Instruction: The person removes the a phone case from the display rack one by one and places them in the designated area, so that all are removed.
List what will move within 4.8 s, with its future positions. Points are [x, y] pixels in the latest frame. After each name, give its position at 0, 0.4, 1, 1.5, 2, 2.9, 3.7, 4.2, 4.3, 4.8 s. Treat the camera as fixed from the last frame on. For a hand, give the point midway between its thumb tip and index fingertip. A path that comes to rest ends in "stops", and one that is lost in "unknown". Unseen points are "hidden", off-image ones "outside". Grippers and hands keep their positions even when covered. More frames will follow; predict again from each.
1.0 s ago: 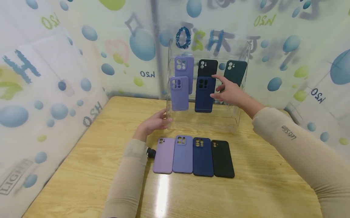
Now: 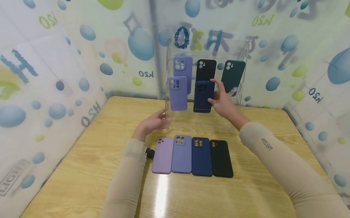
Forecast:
navy blue phone case: [204, 97] [204, 96] [206, 90] [207, 109] [226, 131] [243, 154] [242, 157] stops
right hand: [207, 89] [207, 88] [211, 85] [214, 96] [230, 118] [247, 143] [244, 147] stops

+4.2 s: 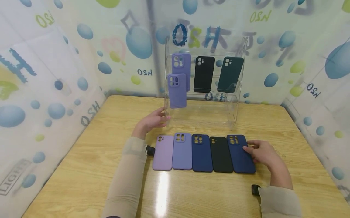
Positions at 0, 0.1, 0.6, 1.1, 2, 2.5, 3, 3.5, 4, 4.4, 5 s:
right hand: [243, 145] [243, 145] [244, 142] [235, 120] [193, 76] [182, 78] [181, 80] [178, 85] [180, 83] [180, 83] [184, 81]

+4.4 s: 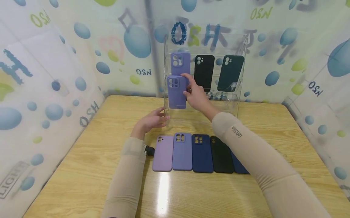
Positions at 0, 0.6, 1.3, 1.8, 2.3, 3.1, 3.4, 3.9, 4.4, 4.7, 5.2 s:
lavender phone case: [177, 92] [180, 89] [190, 82] [203, 86] [208, 95] [210, 121] [211, 127] [228, 131] [252, 133] [261, 139] [262, 151]
right hand: [179, 83] [183, 80] [195, 74] [211, 75] [219, 83] [221, 107] [220, 113] [236, 117] [260, 122] [267, 128] [267, 139]

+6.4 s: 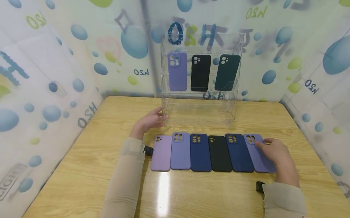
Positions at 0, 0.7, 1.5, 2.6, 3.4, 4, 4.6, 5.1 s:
right hand: [258, 141] [257, 140] [247, 130] [222, 62] [228, 58] [228, 62] [222, 67] [222, 64]

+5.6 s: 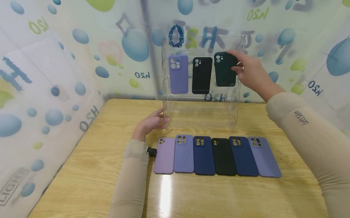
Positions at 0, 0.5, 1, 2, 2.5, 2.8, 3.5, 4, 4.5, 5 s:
dark green phone case: [226, 69] [238, 58] [252, 60] [296, 143] [290, 160] [290, 161] [288, 166] stops
right hand: [227, 58] [241, 47] [259, 47] [290, 128] [286, 146] [289, 149] [284, 143] [259, 110] [236, 110] [230, 110]

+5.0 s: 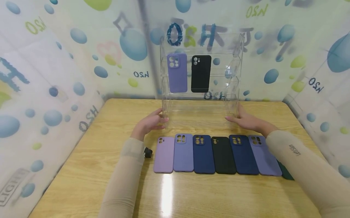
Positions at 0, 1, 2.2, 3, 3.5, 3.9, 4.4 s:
lavender phone case: [178, 73] [178, 73] [177, 74] [164, 58] [152, 74] [143, 97] [139, 131]
left hand: [164, 114] [160, 101] [169, 63] [150, 51] [137, 66] [129, 87] [130, 119]

